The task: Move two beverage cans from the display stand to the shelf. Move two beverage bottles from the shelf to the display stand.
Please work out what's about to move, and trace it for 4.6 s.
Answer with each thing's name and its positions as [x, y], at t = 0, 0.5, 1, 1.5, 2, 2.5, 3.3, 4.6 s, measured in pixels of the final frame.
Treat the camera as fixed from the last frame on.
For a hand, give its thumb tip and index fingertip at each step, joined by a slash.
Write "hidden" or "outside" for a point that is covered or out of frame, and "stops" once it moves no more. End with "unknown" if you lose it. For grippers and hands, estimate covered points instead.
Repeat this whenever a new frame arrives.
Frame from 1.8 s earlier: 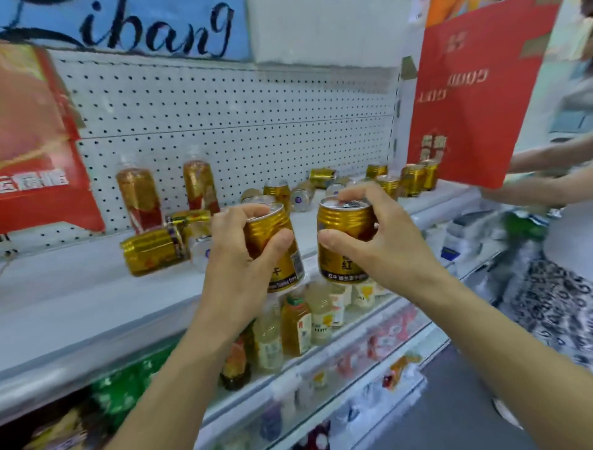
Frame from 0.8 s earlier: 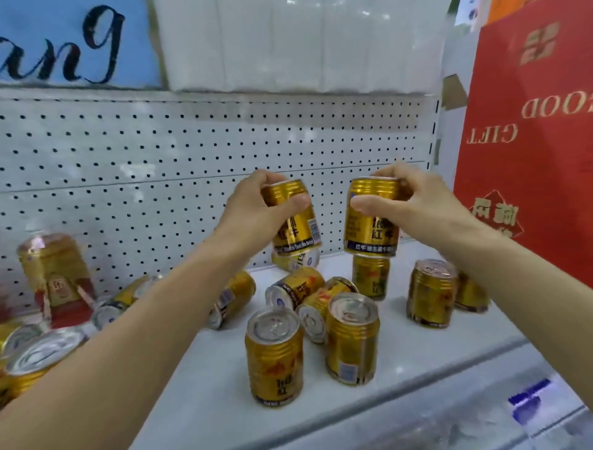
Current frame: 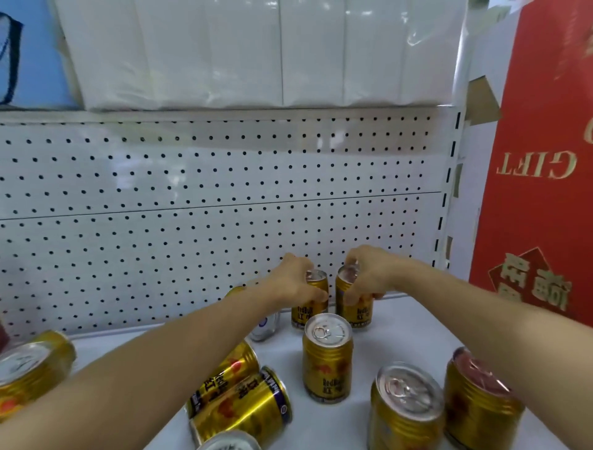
left hand: [329, 297]/[312, 277] [311, 280]/[301, 229] outside outside outside outside unknown
right hand: [345, 304]/[346, 269] [321, 263]/[320, 225] [84, 271]/[90, 223] outside outside outside unknown

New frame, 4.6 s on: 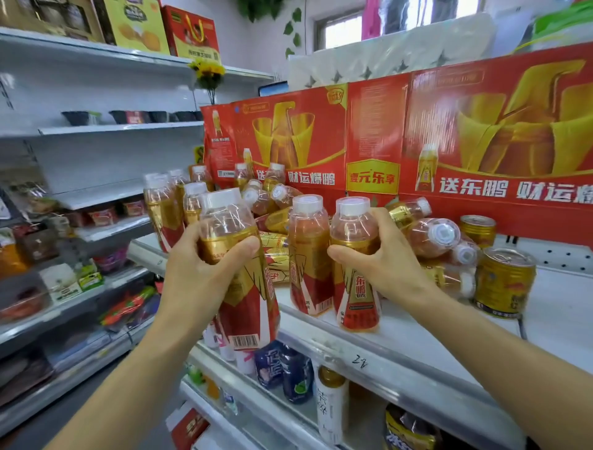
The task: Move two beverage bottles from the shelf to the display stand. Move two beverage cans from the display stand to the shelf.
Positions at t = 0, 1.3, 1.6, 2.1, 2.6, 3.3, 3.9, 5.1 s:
gold and red drink bottle: [239, 269] [161, 271] [95, 248] [65, 195] [108, 199] [116, 201] [111, 201] [49, 199]
gold and red drink bottle: [355, 264] [350, 246] stops
left hand: [254, 240]/[234, 220] [182, 238]/[171, 221] [119, 227]/[107, 217] [84, 181]/[80, 176] [127, 192]/[126, 184] [139, 198]/[138, 186] [137, 198]/[135, 184] [138, 242]/[150, 210]
right hand: [329, 248]/[352, 215] [254, 205]/[260, 167] [165, 205]/[174, 190] [139, 176]/[145, 161] [123, 172]/[123, 156] [152, 184]/[151, 176] [148, 185]/[148, 170] [164, 241]/[175, 213]

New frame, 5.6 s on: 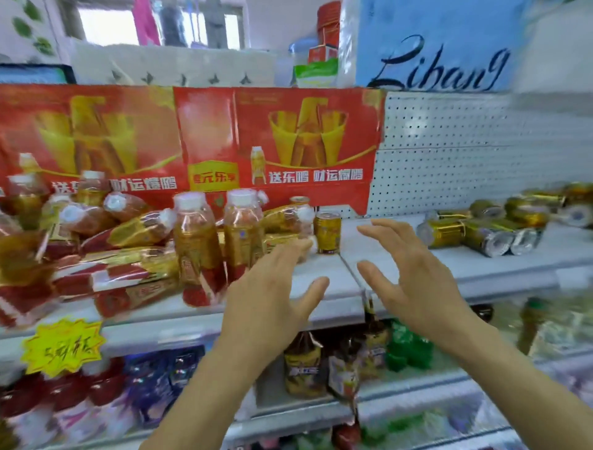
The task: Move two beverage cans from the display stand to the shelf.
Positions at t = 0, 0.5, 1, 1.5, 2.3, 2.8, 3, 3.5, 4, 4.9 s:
gold Red Bull can: [299, 204] [299, 204] [305, 210] [323, 190] [550, 211] outside outside [526, 179] [504, 197] [503, 192]
gold Red Bull can: [327, 232] [327, 232] [332, 228] [350, 217] outside outside outside outside [557, 185] [592, 175]
left hand: [329, 277]/[314, 236] [316, 181]/[305, 168] [319, 203]/[295, 197] [333, 182]/[311, 185] [581, 193]/[520, 183] outside outside [538, 169]/[515, 169] [511, 189]/[492, 189] [551, 197]/[532, 196]
right hand: [360, 259]/[360, 225] [330, 234]/[329, 200] [325, 231]/[324, 212] [339, 220]/[335, 204] outside/[592, 192] outside outside [553, 167]/[553, 156] [522, 196]/[517, 189] [540, 203]/[534, 195]

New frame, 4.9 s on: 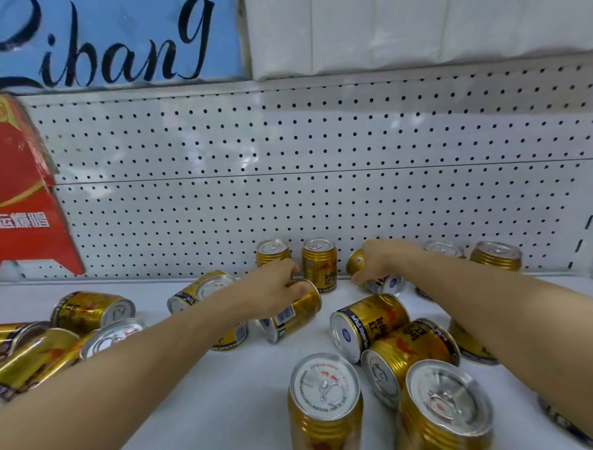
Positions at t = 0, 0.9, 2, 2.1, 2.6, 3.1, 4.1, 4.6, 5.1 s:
gold Red Bull can: [375, 274] [368, 269] [384, 262] stops
gold Red Bull can: [291, 311] [292, 304] [314, 308] stops
gold Red Bull can: [369, 325] [369, 325] [369, 325] [361, 325] [365, 321] [370, 300] [376, 324] stops
gold Red Bull can: [410, 357] [410, 357] [410, 357] [410, 357] [414, 352] [418, 352] [413, 271] [437, 331] [443, 339]
left hand: [314, 282]/[303, 273] [325, 306]/[309, 280] [401, 306]/[380, 280] [400, 311]/[375, 296] [399, 313]/[381, 296] [379, 312]/[380, 268] [414, 288]/[396, 248] [448, 351]/[448, 288] [459, 348]/[460, 280]
right hand: [350, 280]/[365, 260] [350, 269]/[370, 243] [430, 330]/[395, 318] [444, 351]/[393, 325] [441, 385]/[410, 331] [450, 401]/[415, 340] [430, 294]/[421, 260] [538, 260]/[522, 242] [571, 388]/[522, 310]

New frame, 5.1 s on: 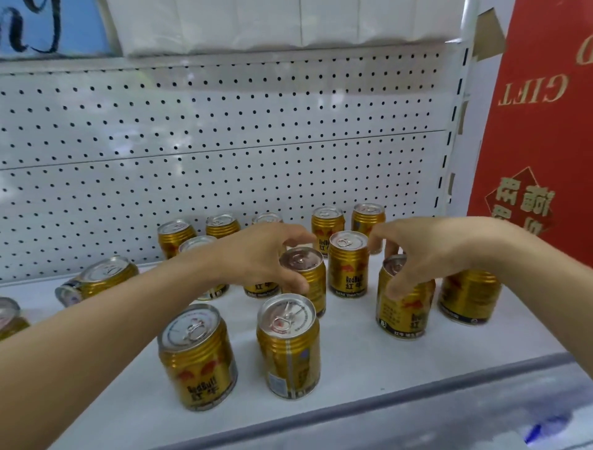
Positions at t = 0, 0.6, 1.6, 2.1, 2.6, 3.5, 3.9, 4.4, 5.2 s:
gold Red Bull can: [72, 290] [72, 290] [72, 290] [72, 290] [72, 290] [48, 295] [19, 279] outside outside
left hand: [312, 284]/[320, 232] [142, 342]/[147, 293] outside outside outside outside outside outside outside
right hand: [384, 297]/[364, 250] [190, 287]/[181, 257] outside outside outside/[19, 258] [50, 295]/[89, 273] [43, 270]/[76, 245] outside/[35, 240] outside

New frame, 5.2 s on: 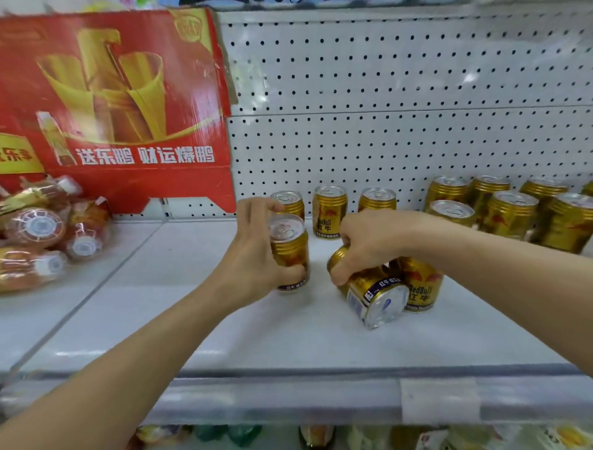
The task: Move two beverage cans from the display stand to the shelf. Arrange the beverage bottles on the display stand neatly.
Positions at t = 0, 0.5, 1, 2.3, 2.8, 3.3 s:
gold Red Bull can: [288, 251] [292, 262] [295, 271] hidden hidden hidden
gold Red Bull can: [368, 287] [361, 274] [357, 279] hidden hidden hidden
gold and red drink bottle: [33, 227] [33, 227] [33, 227] [26, 228] outside outside
left hand: [303, 268]/[283, 214] [308, 276]/[292, 216] [280, 311]/[245, 246] outside unknown
right hand: [326, 280]/[346, 246] [344, 274]/[337, 230] [320, 286]/[321, 225] [18, 249]/[53, 215] outside [54, 240]/[91, 229]

